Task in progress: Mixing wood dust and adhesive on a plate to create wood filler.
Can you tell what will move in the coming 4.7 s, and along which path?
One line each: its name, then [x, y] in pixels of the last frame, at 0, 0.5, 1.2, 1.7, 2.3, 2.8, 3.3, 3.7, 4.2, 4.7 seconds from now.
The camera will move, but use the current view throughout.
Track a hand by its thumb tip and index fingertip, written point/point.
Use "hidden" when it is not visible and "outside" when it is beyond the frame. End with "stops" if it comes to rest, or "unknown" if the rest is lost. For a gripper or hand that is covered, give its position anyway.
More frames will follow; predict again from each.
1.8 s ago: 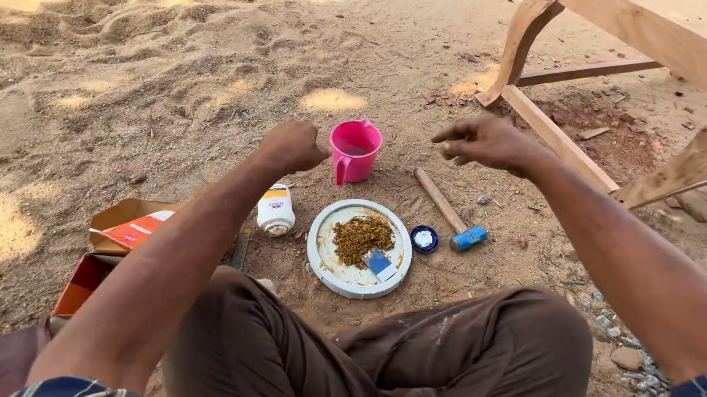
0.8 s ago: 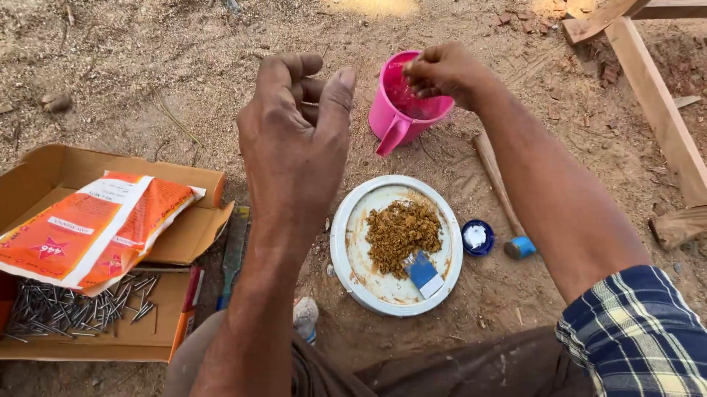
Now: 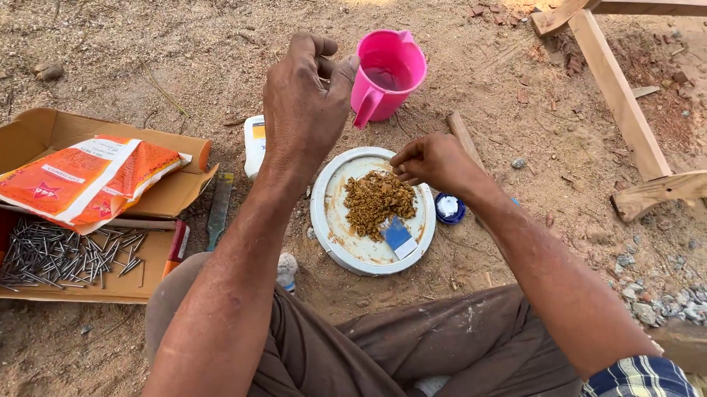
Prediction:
small blue scraper with white edge: [398, 237] [398, 237] [400, 233] [444, 200] [434, 186] [405, 207] [400, 208] [395, 204] [406, 199] [415, 191]
left hand: [352, 62]/[333, 51] [360, 75]/[342, 63] [342, 168]/[340, 159] [331, 170]/[328, 166] [336, 184]/[326, 176] [336, 180]/[331, 177] stops
right hand: [401, 167]/[394, 164] [424, 161]/[419, 154] [398, 253]/[418, 222] [449, 206]/[452, 200] [431, 195]/[435, 179] [402, 206]/[388, 207] [411, 212]/[392, 207] [400, 210]/[382, 204] [394, 215]/[377, 205] [410, 205]/[411, 200]

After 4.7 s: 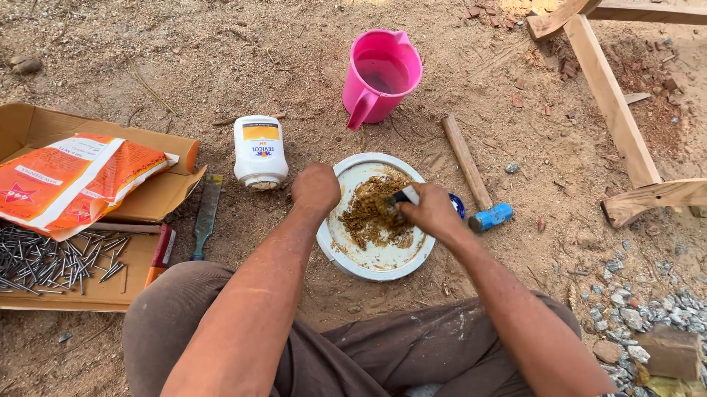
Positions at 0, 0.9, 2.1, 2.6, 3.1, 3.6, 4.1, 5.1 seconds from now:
small blue scraper with white edge: [404, 196] [437, 193] [418, 216] [426, 209] [427, 212] [425, 200] [430, 198] [433, 235]
left hand: [327, 184]/[320, 178] [330, 181]/[325, 177] [380, 71]/[373, 71] [417, 88]/[420, 97] [393, 189]/[390, 195] [425, 110]/[418, 120] [387, 86]/[382, 81] [343, 180]/[339, 176]
right hand: [400, 210]/[400, 205] [436, 205]/[438, 202] [418, 222]/[416, 218] [424, 207]/[418, 205] [424, 213]/[419, 208] [425, 210]/[423, 197] [426, 207]/[423, 196] [432, 239]/[432, 225]

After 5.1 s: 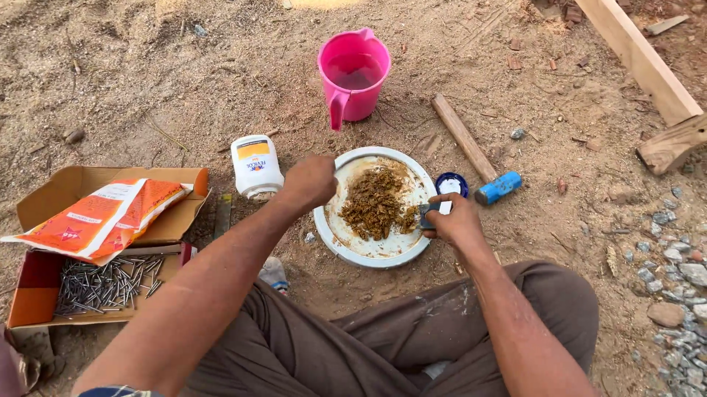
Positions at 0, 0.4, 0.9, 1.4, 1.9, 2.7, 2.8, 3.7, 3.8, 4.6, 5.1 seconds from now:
small blue scraper with white edge: [433, 214] [406, 237] [403, 176] [383, 190] [385, 169] [366, 207] [387, 198] [384, 155] [388, 162] [385, 170] [363, 192]
left hand: [330, 177]/[329, 175] [330, 161]/[334, 160] stops
right hand: [430, 217]/[432, 204] [404, 236]/[411, 225] [401, 180]/[401, 166] [401, 189]/[388, 190] [390, 170]/[377, 172] [367, 209]/[358, 212] [385, 208]/[374, 207] [390, 151]/[380, 152] [396, 163]/[386, 164] [389, 178]/[379, 174] [387, 193]/[370, 191]

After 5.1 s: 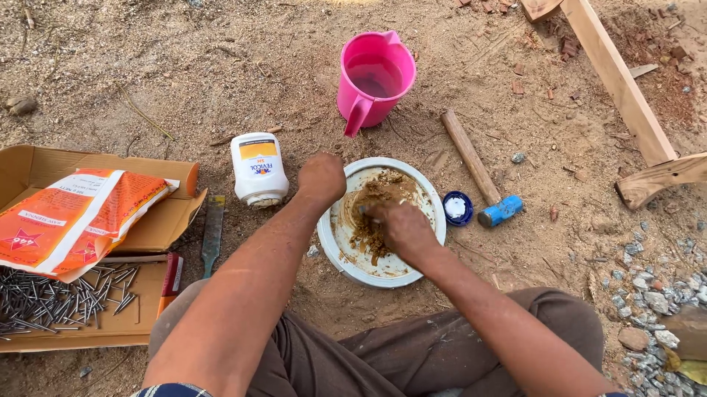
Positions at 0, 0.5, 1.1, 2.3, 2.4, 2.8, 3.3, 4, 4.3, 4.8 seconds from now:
small blue scraper with white edge: [369, 214] [365, 213] [377, 220] [419, 239] [412, 238] [416, 200] [383, 228] [386, 182] [393, 226] [370, 217]
right hand: [396, 218]/[376, 213] [389, 215]/[375, 211] [384, 214]/[368, 211] [416, 251]/[423, 256] [406, 248]/[411, 258] [407, 209]/[405, 205] [399, 232]/[378, 218] [398, 192]/[376, 192] [399, 223]/[383, 224] [364, 229]/[354, 233]

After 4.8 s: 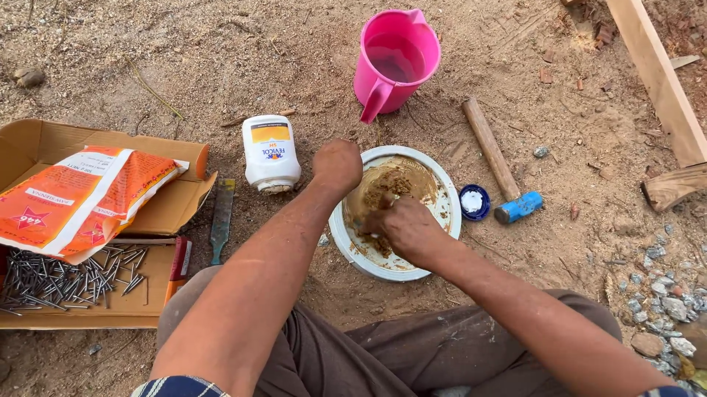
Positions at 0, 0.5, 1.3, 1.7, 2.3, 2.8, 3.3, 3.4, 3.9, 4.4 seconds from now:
small blue scraper with white edge: [386, 206] [431, 222] [430, 176] [415, 223] [427, 174] [423, 168] [414, 167] [407, 156] [413, 200] [421, 210]
right hand: [379, 218]/[368, 222] [425, 235]/[419, 229] [424, 182]/[415, 175] [424, 224]/[404, 222] [431, 178]/[414, 175] [428, 169]/[411, 167] [417, 167]/[409, 166] [413, 162]/[404, 159] [409, 201]/[394, 203] [429, 208]/[425, 213]

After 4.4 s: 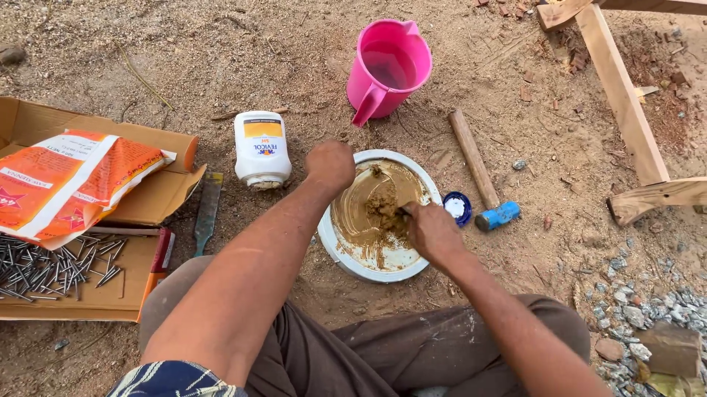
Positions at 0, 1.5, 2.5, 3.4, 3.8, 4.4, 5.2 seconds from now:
small blue scraper with white edge: [404, 212] [368, 172] [383, 229] [412, 173] [424, 221] [389, 214] [395, 215]
right hand: [412, 210]/[408, 215] [375, 175]/[372, 176] [400, 240]/[387, 231] [422, 171]/[406, 172] [431, 224]/[440, 228] [386, 225]/[388, 227] [406, 220]/[403, 225]

